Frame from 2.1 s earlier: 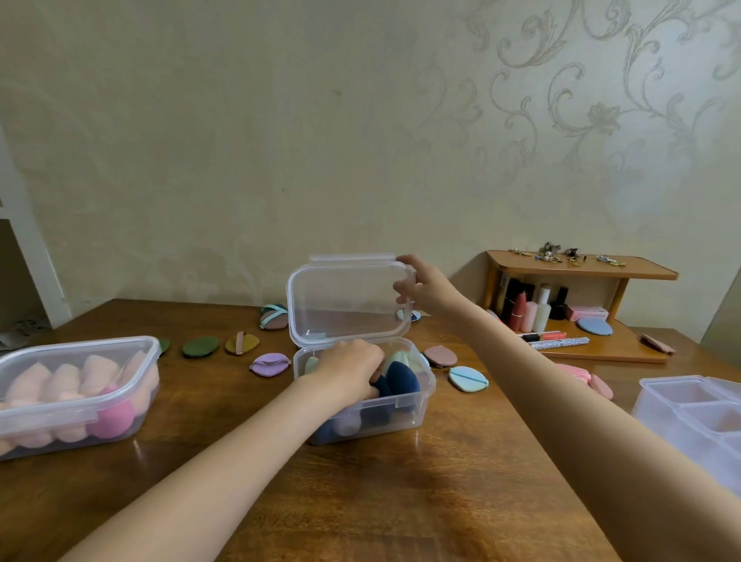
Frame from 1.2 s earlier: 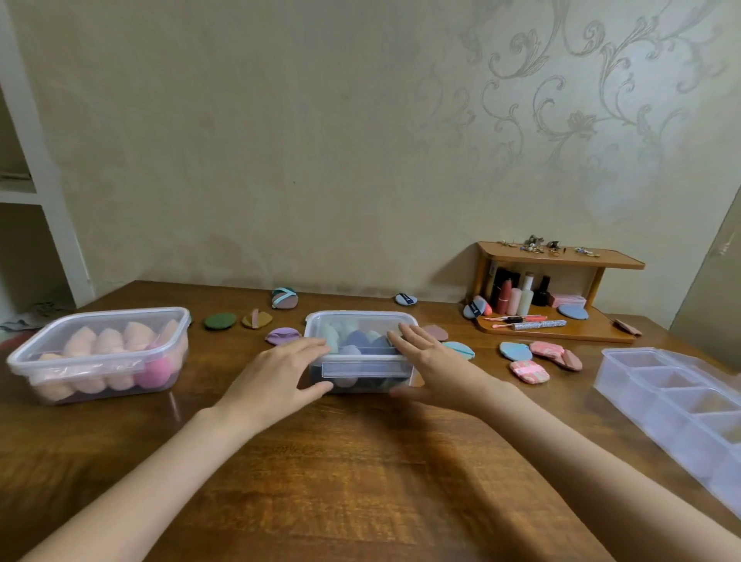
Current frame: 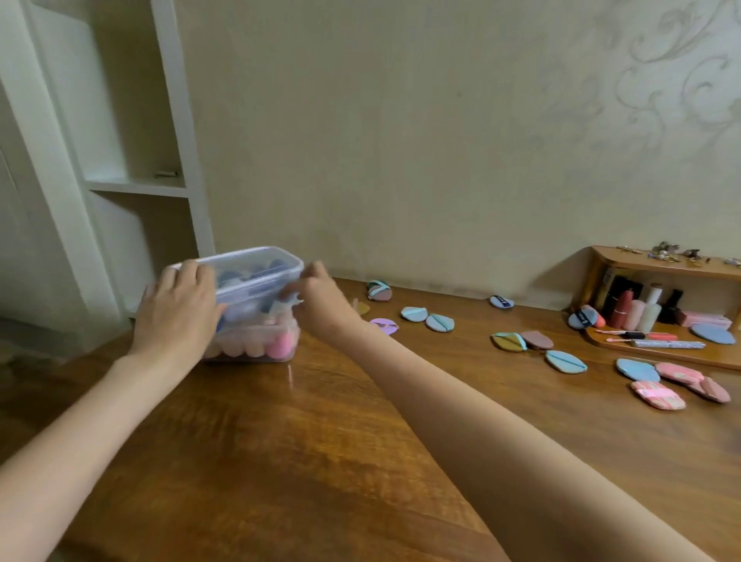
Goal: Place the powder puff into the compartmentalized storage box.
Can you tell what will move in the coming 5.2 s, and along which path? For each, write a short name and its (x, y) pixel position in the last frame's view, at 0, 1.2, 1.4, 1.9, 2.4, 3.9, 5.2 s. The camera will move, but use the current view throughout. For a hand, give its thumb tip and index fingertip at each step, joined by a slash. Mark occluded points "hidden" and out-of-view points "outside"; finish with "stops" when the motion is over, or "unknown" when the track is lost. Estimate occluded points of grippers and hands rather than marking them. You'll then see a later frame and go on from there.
clear lidded box of pink sponges: (245, 341) (245, 341) (245, 341) (245, 341) (213, 324) stops
compartmentalized storage box: hidden outside outside (504, 384) stops
olive green powder puff: (294, 304) (294, 304) (294, 304) (294, 304) (294, 304) (428, 360) (433, 366)
olive green powder puff: (324, 307) (324, 307) (324, 307) (324, 307) (324, 307) (324, 307) (441, 353)
left hand: (214, 317)/(199, 294) (566, 390)/(579, 361) (550, 345)/(553, 328) (363, 342)/(364, 329) (279, 336)/(287, 326) (400, 352)/(401, 326) (437, 335)/(446, 338)
right hand: (304, 302)/(290, 282) outside (677, 377)/(647, 346) (425, 350)/(423, 342) (325, 296)/(308, 288) (430, 346)/(424, 338) (440, 330)/(426, 333)

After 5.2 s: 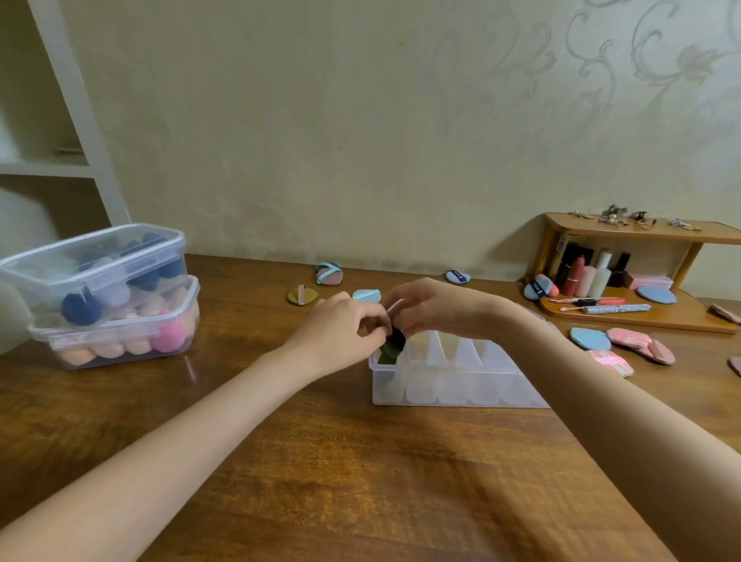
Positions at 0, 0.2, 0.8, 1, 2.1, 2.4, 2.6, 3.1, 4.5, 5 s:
compartmentalized storage box: (461, 366) (461, 366) (461, 366) (461, 366) (461, 366) (461, 366) (461, 366) (461, 366) (326, 354) (315, 349)
olive green powder puff: (386, 357) (389, 355) (397, 357) (400, 355) (229, 368) stops
olive green powder puff: (395, 341) (392, 333) (425, 304) (419, 316) (386, 355) (384, 355) (383, 354) (237, 365) stops
purple powder puff: (329, 314) (329, 314) (329, 314) (329, 314) (334, 313) (336, 303) (372, 285) (390, 329) hidden (244, 356)
left hand: (386, 324)/(397, 326) (380, 318)/(392, 307) (394, 344)/(406, 337) (399, 348)/(408, 336) (335, 314)/(332, 303) (335, 293)/(327, 298) (345, 275)/(353, 279) (378, 333)/(383, 320) (274, 336)/(276, 326) (265, 323)/(272, 310)
right hand: (390, 318)/(375, 321) (394, 341)/(372, 318) (432, 301)/(420, 294) (437, 308)/(415, 303) (388, 331)/(374, 338) (403, 327)/(374, 335) (398, 332)/(381, 309) (406, 326)/(394, 322) (260, 345)/(263, 322) (286, 277)/(294, 277)

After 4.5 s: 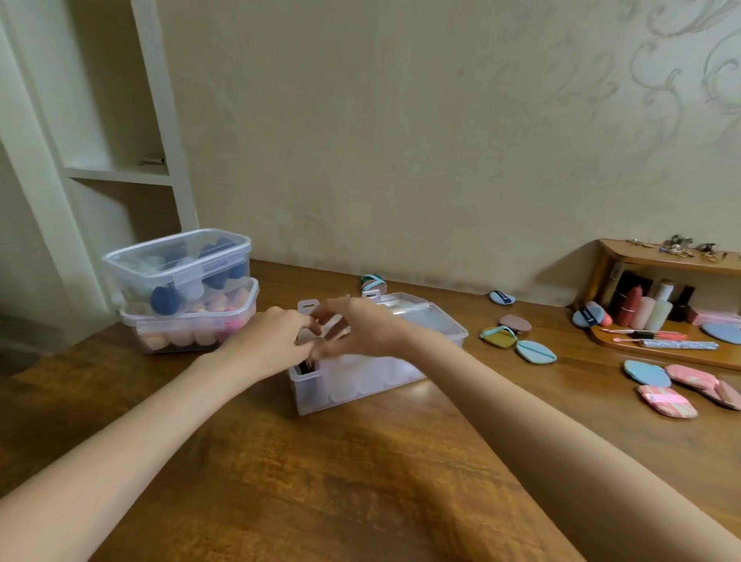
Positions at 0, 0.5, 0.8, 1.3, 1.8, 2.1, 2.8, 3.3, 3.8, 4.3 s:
mustard powder puff with pink strap: hidden hidden hidden (323, 336) (313, 350) (322, 354) (321, 355) (320, 355) (319, 356) hidden
mauve powder puff with teal strap: (373, 285) (373, 285) (373, 285) (373, 285) (373, 285) (373, 285) (361, 273) (348, 317) (337, 335) (327, 350)
left hand: (327, 340)/(328, 330) (319, 327)/(324, 315) (315, 326)/(323, 316) (308, 352)/(306, 334) (312, 325)/(315, 313) (326, 334)/(326, 331) (329, 330)/(331, 331) (332, 348)/(325, 333) (316, 343)/(320, 335) (317, 340)/(315, 322)
right hand: (315, 346)/(317, 325) (335, 286)/(341, 287) (346, 283)/(342, 291) (321, 323)/(320, 305) (328, 327)/(313, 340) (376, 268)/(362, 272) (371, 263)/(358, 258) (341, 305)/(346, 291) (320, 319)/(321, 315) (324, 344)/(320, 332)

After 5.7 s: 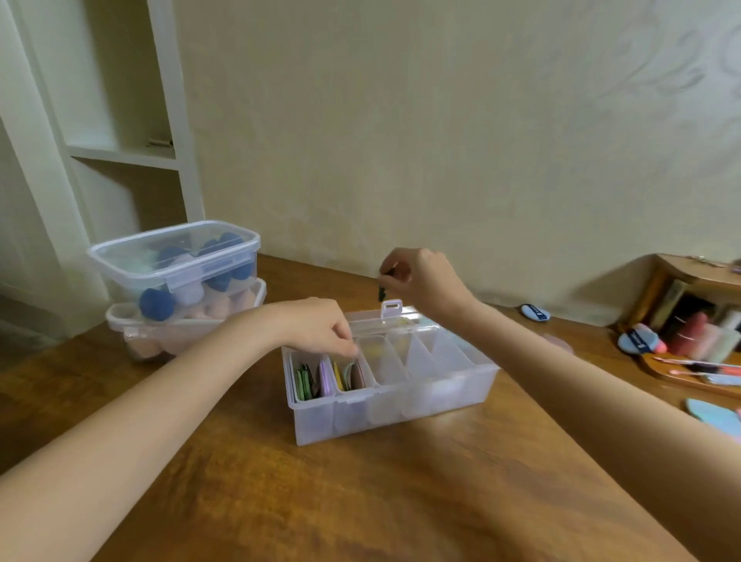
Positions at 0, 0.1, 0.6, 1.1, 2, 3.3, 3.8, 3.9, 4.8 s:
dark green powder puff with teal strap: (383, 287) (372, 298) (370, 360) (353, 381) (353, 387) (380, 393) stops
light blue teardrop powder puff: hidden hidden hidden hidden hidden (374, 352) (370, 376) (369, 378) (393, 375)
left hand: (363, 351)/(356, 363) (364, 365)/(363, 360) (348, 368)/(362, 354) (345, 372)/(352, 368) (346, 361)/(355, 359) (357, 334)/(375, 331) (383, 357)/(373, 367) (388, 366)/(366, 366) (404, 361)/(408, 357)
right hand: (384, 274)/(383, 272) (377, 299)/(379, 287) (363, 359)/(367, 346) (360, 357)/(359, 353) (358, 369)/(357, 377) (390, 333)/(379, 325) (420, 314)/(399, 314) (474, 288)/(453, 290) (504, 277)/(492, 270)

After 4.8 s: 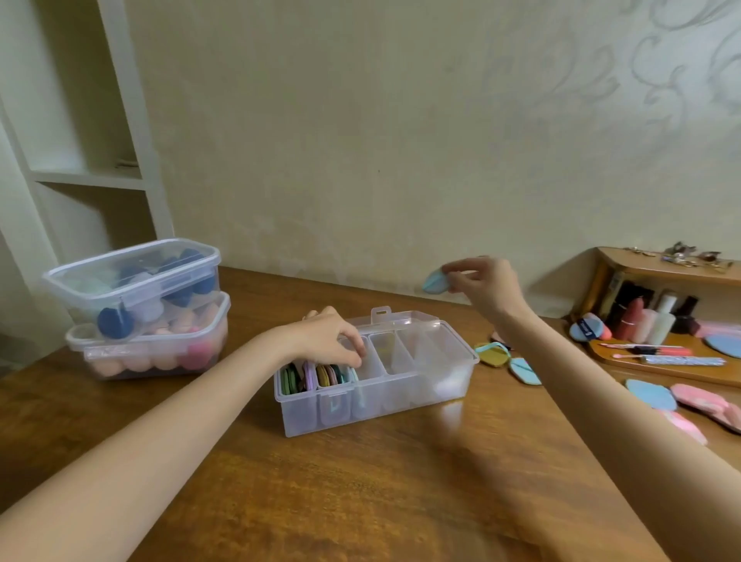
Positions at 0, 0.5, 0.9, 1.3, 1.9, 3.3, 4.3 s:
light blue teardrop powder puff: (435, 282) (395, 358) hidden hidden hidden hidden hidden
light blue powder puff with strap: (524, 371) (524, 371) (525, 369) (526, 368) (419, 334) hidden hidden
mustard powder puff with teal strap: (492, 355) (492, 355) (492, 355) (492, 355) (492, 355) (492, 355) (410, 352)
left hand: (361, 360)/(367, 356) (393, 342)/(402, 343) (409, 352)/(412, 354) (413, 362)/(410, 355) (400, 356)/(399, 356) (409, 349)/(419, 355) (404, 338)/(421, 334)
right hand: (453, 275)/(442, 270) (406, 340)/(393, 335) (481, 298)/(459, 300) (525, 371)/(527, 364) (414, 331)/(414, 320) (515, 323)/(511, 332) (421, 346)/(414, 345)

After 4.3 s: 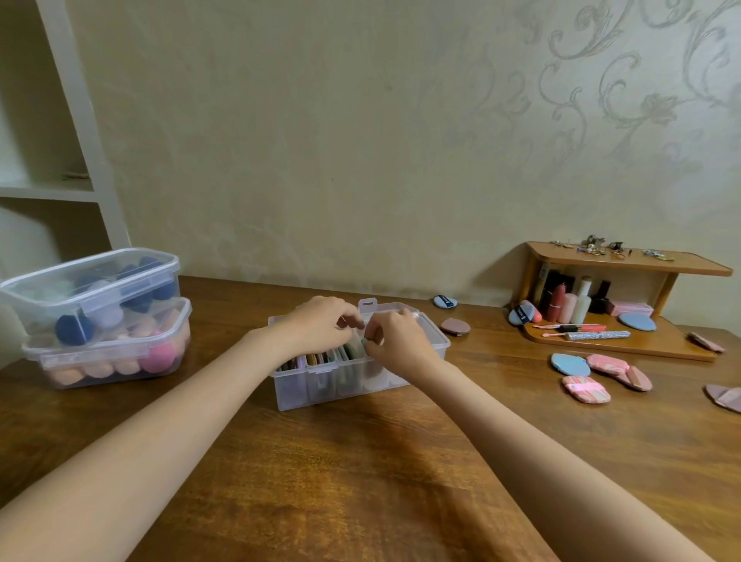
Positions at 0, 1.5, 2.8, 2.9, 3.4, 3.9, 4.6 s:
dusty pink powder puff: (455, 327) (401, 339) hidden hidden hidden hidden hidden
blue powder puff with black strap: (445, 301) (445, 301) (447, 315) (450, 316) (453, 348) hidden hidden
pink patterned powder puff: (586, 389) (586, 389) (586, 389) (586, 389) (588, 386) (589, 383) (493, 342)
left hand: (352, 328)/(368, 324) (394, 332)/(397, 341) (434, 348)/(432, 345) (434, 348)/(432, 345) (450, 353)/(461, 339) (467, 354)/(465, 355) (479, 346)/(495, 341)
right hand: (369, 336)/(364, 335) (400, 324)/(399, 332) (447, 325)/(453, 306) (452, 324)/(455, 306) (521, 309)/(508, 313) (577, 366)/(581, 346) (505, 323)/(494, 327)

